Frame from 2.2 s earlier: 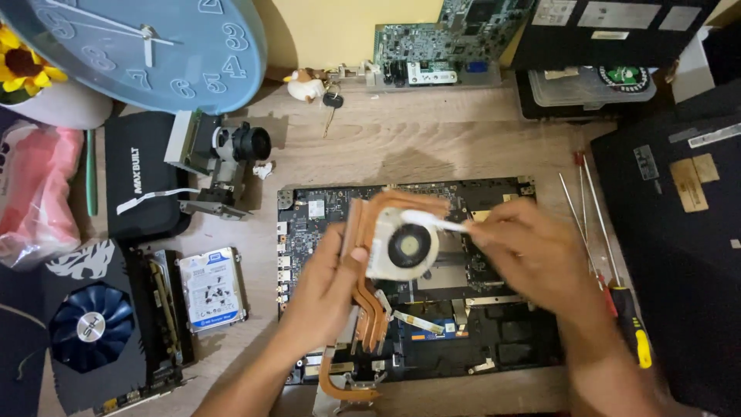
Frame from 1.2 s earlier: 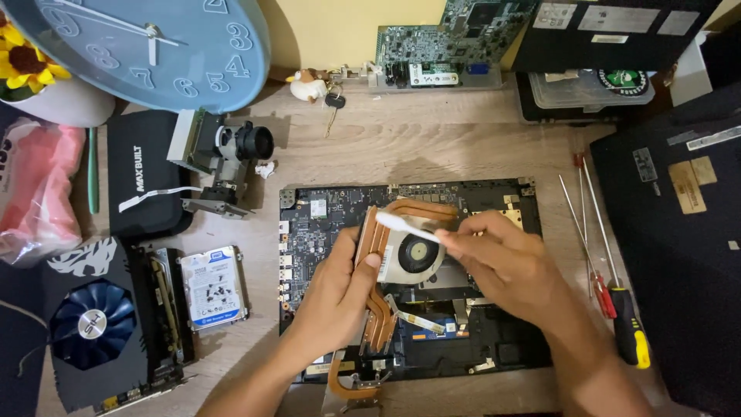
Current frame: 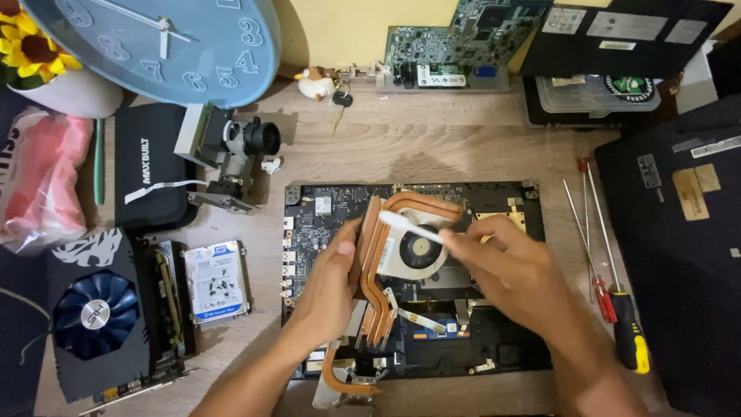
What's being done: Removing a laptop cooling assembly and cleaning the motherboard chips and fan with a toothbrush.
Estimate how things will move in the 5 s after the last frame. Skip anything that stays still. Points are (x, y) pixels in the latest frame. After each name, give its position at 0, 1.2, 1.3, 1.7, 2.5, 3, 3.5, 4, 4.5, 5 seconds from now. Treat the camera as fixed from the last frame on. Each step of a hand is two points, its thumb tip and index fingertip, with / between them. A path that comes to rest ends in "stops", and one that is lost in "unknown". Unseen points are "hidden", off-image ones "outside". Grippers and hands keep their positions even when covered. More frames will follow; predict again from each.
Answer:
copper heatsink and fan assembly: (377, 276) (345, 234) (351, 233) (352, 241) (348, 239) (338, 234) (346, 266) (296, 286) (292, 285) (286, 277)
white and pink toothbrush: (435, 236) (543, 222) (478, 235) (417, 250) (395, 266) (450, 229) (578, 196) (487, 222) (460, 224) (464, 223)
left hand: (342, 235)/(377, 218) (350, 246)/(353, 212) (351, 244)/(362, 217) (358, 253)/(374, 250) (354, 261)/(357, 273) (340, 256)/(345, 239) (368, 314)/(377, 287) (375, 263)/(378, 215) stops
right hand: (460, 255)/(442, 242) (546, 237)/(536, 226) (495, 254)/(487, 231) (449, 260)/(429, 245) (429, 265)/(412, 252) (476, 242)/(456, 229) (515, 226)/(510, 223) (494, 247)/(481, 232) (477, 251)/(465, 227) (480, 250)/(473, 224)

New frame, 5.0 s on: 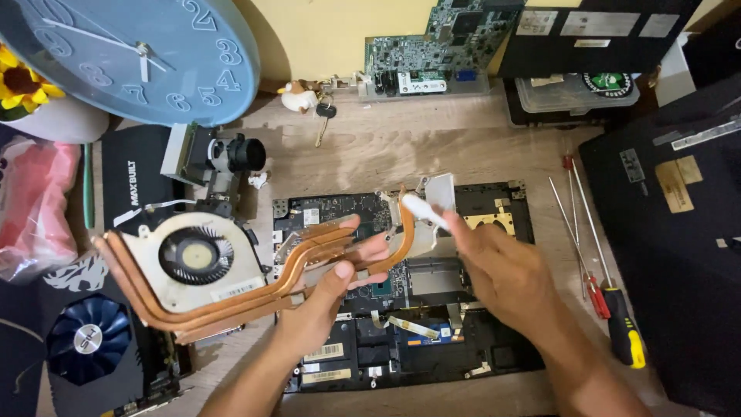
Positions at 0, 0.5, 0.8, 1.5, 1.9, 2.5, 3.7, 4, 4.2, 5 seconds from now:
copper heatsink and fan assembly: (264, 284) (266, 277) (334, 266) (602, 232) (594, 229) (599, 228) (585, 212) stops
white and pink toothbrush: (442, 222) (533, 218) (529, 246) (726, 352) (710, 339) (670, 328) (466, 254) (466, 238) (467, 232) (453, 239)
left hand: (348, 265)/(356, 220) (355, 273)/(370, 237) (379, 301)/(403, 289) (363, 283)/(373, 239) (358, 281)/(367, 241) (348, 268)/(359, 235) (394, 303)/(407, 274) (394, 293)/(406, 271) stops
right hand: (461, 248)/(449, 222) (501, 235)/(491, 201) (486, 296)/(478, 297) (655, 338)/(651, 334) (640, 336)/(641, 332) (642, 336)/(665, 336) (531, 248)/(463, 251) (490, 251)/(472, 229) (497, 249)/(476, 232) (478, 247)/(462, 243)

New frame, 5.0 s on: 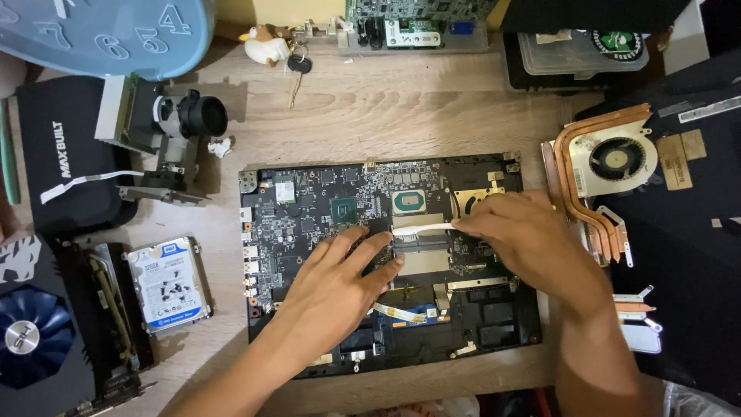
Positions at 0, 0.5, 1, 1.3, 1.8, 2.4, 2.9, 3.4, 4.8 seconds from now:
white and pink toothbrush: (446, 226) (476, 222) (460, 225) (472, 222) (452, 224) (463, 227) (463, 228) stops
left hand: (379, 282)/(395, 258) (381, 284)/(395, 262) (382, 283)/(396, 261) (382, 283)/(396, 261) (377, 275)/(391, 251) (254, 212)/(255, 188) (257, 213)/(259, 193) stops
right hand: (473, 236)/(456, 231) (497, 235)/(480, 231) (492, 231)/(468, 230) (504, 229)/(478, 229) (483, 233)/(463, 229) (498, 229)/(475, 230) (492, 234)/(473, 235) (492, 229)/(468, 236) (489, 237)/(469, 240)

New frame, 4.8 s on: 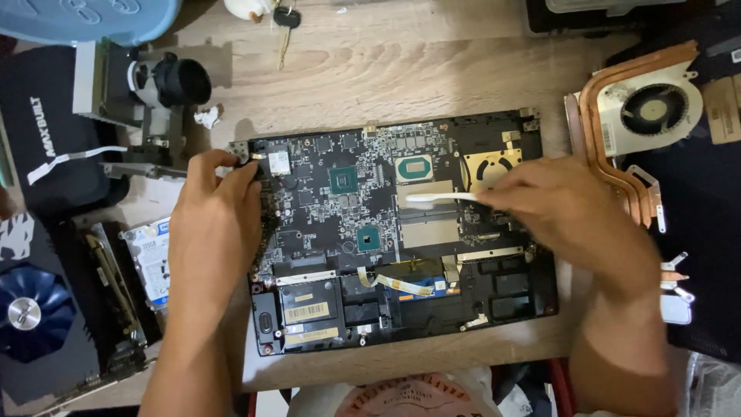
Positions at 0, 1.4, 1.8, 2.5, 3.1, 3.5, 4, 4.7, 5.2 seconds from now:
white and pink toothbrush: (463, 196) (454, 225) (465, 228) (469, 214) (455, 215) (485, 214) (510, 150) (534, 147) (525, 169)
left hand: (251, 185)/(250, 163) (250, 187)/(248, 165) (249, 185)/(249, 165) (249, 186)/(249, 164) (250, 185)/(248, 163) (246, 187)/(242, 165) (238, 184)/(229, 148) (246, 185)/(232, 154) (242, 188)/(228, 164)
right hand: (499, 204)/(476, 208) (491, 217)/(466, 225) (490, 237)/(476, 222) (498, 227)/(475, 212) (485, 219)/(460, 214) (515, 221)/(489, 212) (533, 166)/(519, 145) (532, 170)/(538, 150) (532, 181)/(525, 179)

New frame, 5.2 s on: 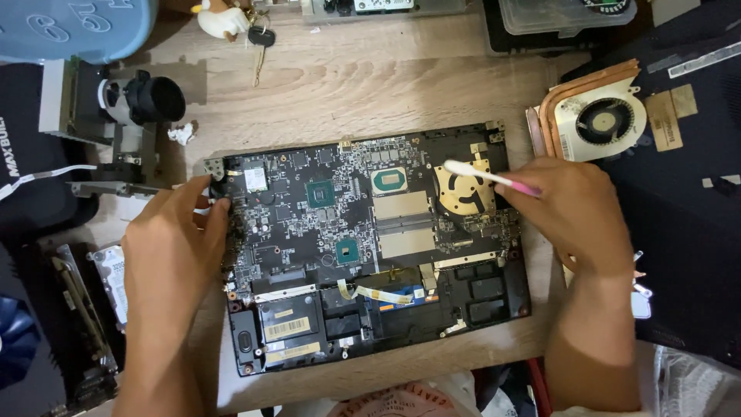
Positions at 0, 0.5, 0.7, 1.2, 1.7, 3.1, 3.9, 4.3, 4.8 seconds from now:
white and pink toothbrush: (496, 178) (499, 199) (495, 200) (500, 194) (506, 194) (502, 189) (501, 189) (499, 192) (506, 199)
left hand: (220, 204)/(205, 180) (220, 203)/(207, 179) (220, 202)/(207, 178) (218, 206)/(208, 179) (219, 210)/(208, 187) (245, 202)/(249, 200) (251, 188)/(260, 186) (259, 198)/(246, 159) (248, 197)/(241, 177)
right hand: (502, 189)/(496, 187) (510, 212)/(516, 213) (510, 213)/(516, 216) (512, 212)/(524, 222) (520, 215)/(530, 228) (514, 211)/(518, 214) (512, 210)/(519, 215) (513, 211)/(521, 219) (511, 220)/(538, 232)

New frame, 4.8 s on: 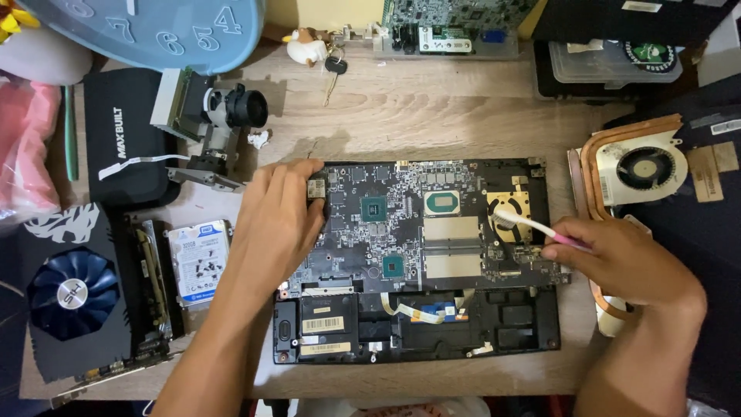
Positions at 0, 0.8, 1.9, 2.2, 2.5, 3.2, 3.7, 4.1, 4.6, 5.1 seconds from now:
white and pink toothbrush: (544, 229) (589, 201) (585, 194) (585, 199) (582, 201) (581, 214) (579, 215) (584, 221) (550, 231) (535, 236)
black laptop motherboard: (411, 227) (419, 219) (409, 209) (413, 211) (412, 213) (417, 217) (417, 217) (412, 216) stops
left hand: (316, 196)/(314, 178) (281, 187)/(271, 152) (281, 189)/(288, 164) (285, 185)/(288, 149) (285, 186)/(265, 159) (292, 207)/(294, 180) (290, 212)/(291, 188) (284, 202)/(289, 188) (280, 203)/(290, 169) (279, 204)/(283, 163)
right hand: (547, 250)/(574, 265) (573, 223)/(577, 245) (561, 213)/(559, 231) (563, 224)/(557, 231) (558, 230)/(553, 231) (541, 257)/(546, 234) (538, 252)/(546, 230) (542, 258)/(545, 234) (525, 252)/(522, 224) (522, 243)/(521, 236)

